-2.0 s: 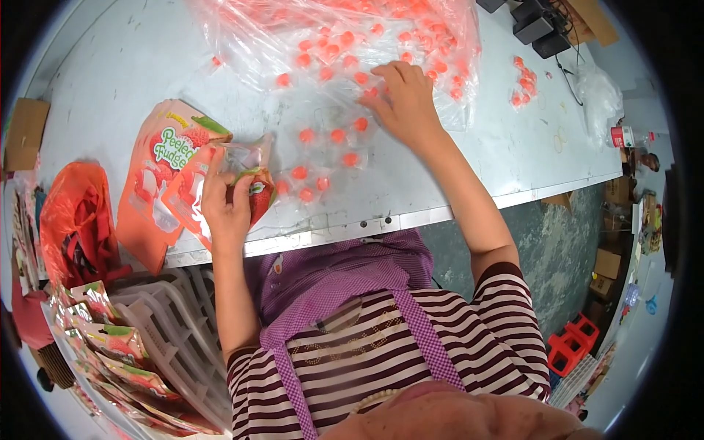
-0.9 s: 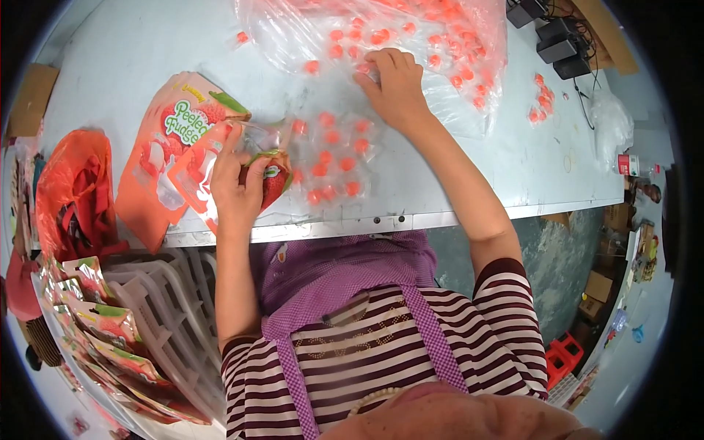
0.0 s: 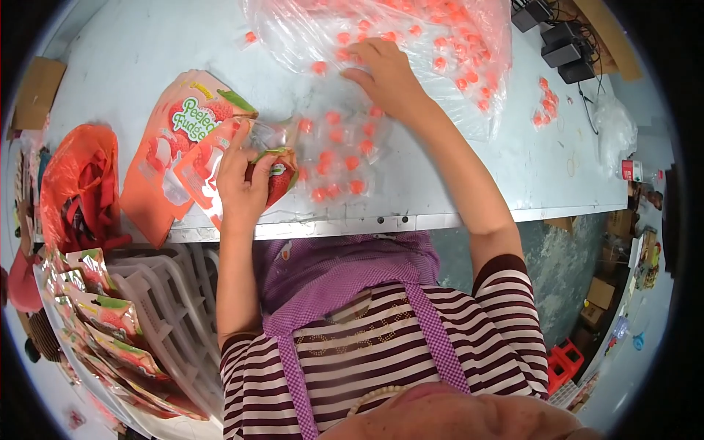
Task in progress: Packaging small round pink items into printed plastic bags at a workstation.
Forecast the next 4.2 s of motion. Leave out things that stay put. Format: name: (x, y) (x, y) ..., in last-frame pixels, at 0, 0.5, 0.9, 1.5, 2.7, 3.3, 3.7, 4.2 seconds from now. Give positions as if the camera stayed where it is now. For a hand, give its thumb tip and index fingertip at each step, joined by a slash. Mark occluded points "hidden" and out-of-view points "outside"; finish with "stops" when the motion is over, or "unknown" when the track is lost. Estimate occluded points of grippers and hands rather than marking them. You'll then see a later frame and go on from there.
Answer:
printed pink candy pouch: (231, 168) (231, 167) (231, 168) (230, 165) (245, 167) (238, 154) stops
left hand: (268, 159)/(255, 160) (269, 157)/(255, 158) (268, 159)/(255, 161) (269, 157)/(255, 159) (252, 155)/(247, 149) (246, 145)/(241, 139) (247, 147)/(242, 140) (254, 140)/(248, 134)
right hand: (349, 74)/(351, 57) (373, 110)/(366, 88) (377, 54)/(378, 35) (392, 79)/(392, 69) (335, 179)/(319, 126) (321, 158)/(316, 126) (334, 159)/(336, 127) (364, 143)/(376, 141)

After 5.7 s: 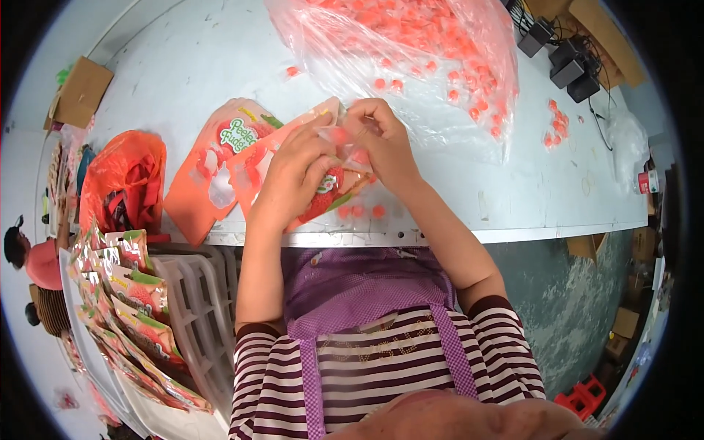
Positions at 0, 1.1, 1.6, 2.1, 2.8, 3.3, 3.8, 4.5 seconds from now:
printed pink candy pouch: (295, 170) (299, 171) (295, 186) (334, 197) (325, 187) (254, 170) (264, 182) (262, 183)
handful of wrapped pink candies: (361, 211) (361, 211) (361, 211) (361, 211) (361, 211) (361, 211) (336, 184) (346, 175)
left hand: (328, 161)/(331, 152) (339, 169)/(342, 162) (326, 176)/(327, 170) (333, 178)/(334, 171) (318, 177)/(314, 171) (220, 175)/(209, 166) (232, 195)/(219, 195) (228, 181)/(228, 176)
right hand: (352, 118)/(347, 113) (342, 128)/(325, 101) (316, 141)/(299, 120) (322, 116)/(304, 99) (341, 220)/(330, 167) (369, 194)/(362, 136) (335, 201)/(325, 162) (332, 190)/(345, 179)

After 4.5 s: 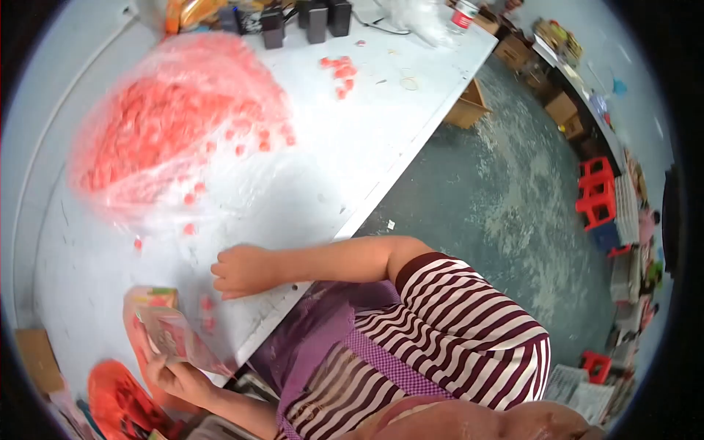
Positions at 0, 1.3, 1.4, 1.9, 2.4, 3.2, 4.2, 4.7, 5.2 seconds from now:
printed pink candy pouch: (181, 341) (195, 348) (194, 346) (186, 353) (145, 365) (219, 305) (321, 279) (330, 303) (307, 321)
handful of wrapped pink candies: (223, 284) (151, 321) (150, 321) hidden hidden hidden hidden hidden hidden
left hand: (162, 358)/(158, 356) (171, 336)/(167, 334) (169, 337)/(164, 334) (152, 343)/(150, 340) (127, 393)/(122, 396) (178, 300)/(176, 304) (297, 292)/(287, 287) (309, 315)/(302, 306) (267, 296)/(260, 307)
right hand: (228, 300)/(228, 285) (143, 332)/(148, 322) (140, 329)/(144, 323) (160, 364)/(164, 354) (176, 291)/(165, 274) (194, 301)/(187, 299) (349, 299)/(345, 300) (351, 316)/(341, 320) (344, 299)/(327, 268)

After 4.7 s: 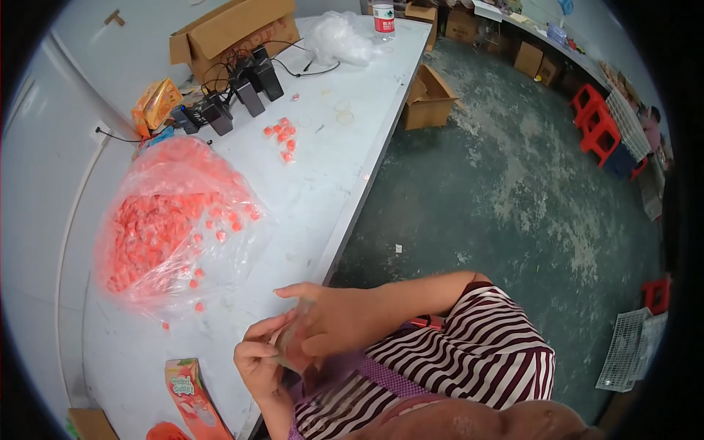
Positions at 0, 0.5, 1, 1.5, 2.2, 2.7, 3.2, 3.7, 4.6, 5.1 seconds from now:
printed pink candy pouch: (295, 344) (284, 361) (271, 334) (275, 341) (261, 331) (271, 345) (267, 365) (268, 363) (274, 370) (278, 361)
left hand: (275, 356)/(273, 349) (248, 346)/(249, 356) (270, 362)/(245, 342) (262, 352)/(257, 345) (241, 358)/(238, 357) (245, 361)/(240, 361) (260, 373)/(243, 367) (267, 363)/(258, 356) (278, 358)/(269, 356) (278, 354)/(272, 352)
right hand: (315, 352)/(311, 357) (309, 339)/(290, 316) (301, 312)/(298, 301) (302, 316)/(296, 305) (283, 303)/(282, 301) (281, 320)/(280, 308) (274, 348)/(267, 340) (282, 345)/(280, 336) (294, 345)/(287, 341) (300, 339)/(292, 332)

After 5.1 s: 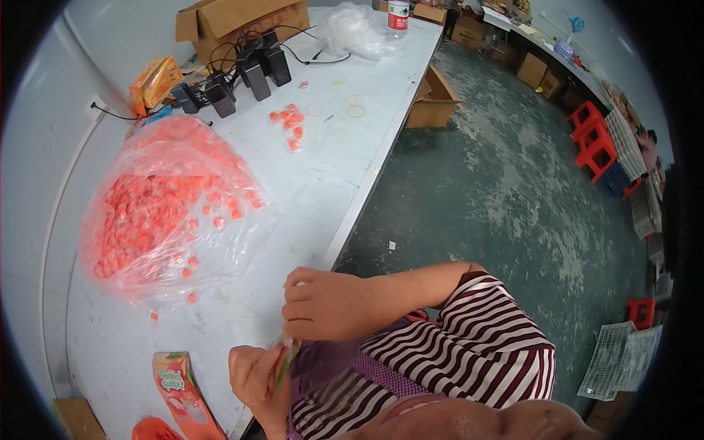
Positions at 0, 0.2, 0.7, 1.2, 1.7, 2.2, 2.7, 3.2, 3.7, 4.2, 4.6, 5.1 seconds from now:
printed pink candy pouch: (284, 360) (290, 358) (293, 353) (298, 357) (305, 355) (309, 347) (309, 344) (306, 340) outside hidden hidden hidden
left hand: (282, 352)/(277, 350) (288, 350)/(284, 349) (289, 355)/(283, 353) (297, 355)/(291, 350) (301, 353)/(296, 346) (300, 347)/(294, 332) (319, 357)/(296, 328) (312, 355)/(288, 331) outside unknown
right hand: (307, 337)/(300, 330) (309, 336)/(305, 329) (319, 329)/(315, 325) (321, 341)/(321, 329) (328, 331)/(325, 325) (328, 325)/(326, 318) (333, 322)/(334, 318) (314, 307)/(298, 300) (293, 228)/(272, 218) (286, 221)/(269, 209) (289, 220)/(271, 210) (293, 227)/(274, 215)

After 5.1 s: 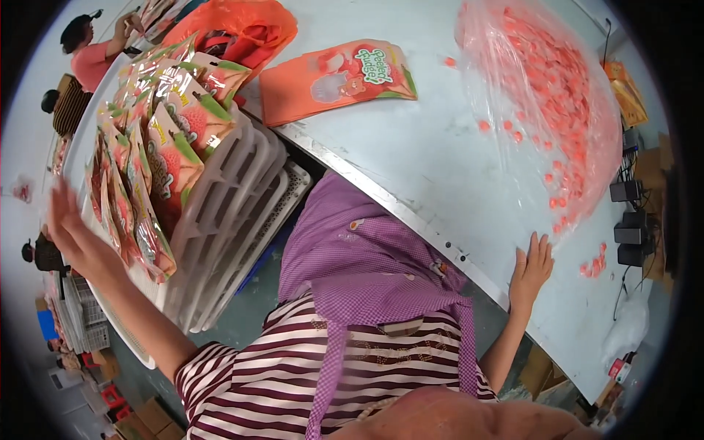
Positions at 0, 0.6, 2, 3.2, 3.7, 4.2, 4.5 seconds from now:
printed pink candy pouch: (339, 79) (384, 118) (380, 122) (399, 135) stops
left hand: (75, 213)/(69, 184) (392, 154)/(402, 124) (381, 149)/(373, 148) (420, 150)/(413, 147) (421, 142)/(417, 138) stops
right hand: (521, 253)/(534, 235) (517, 250)/(532, 235) (430, 170)/(444, 172) (560, 158)/(575, 159) (524, 180)/(526, 171) (503, 252)/(518, 241) (494, 232)/(517, 224)

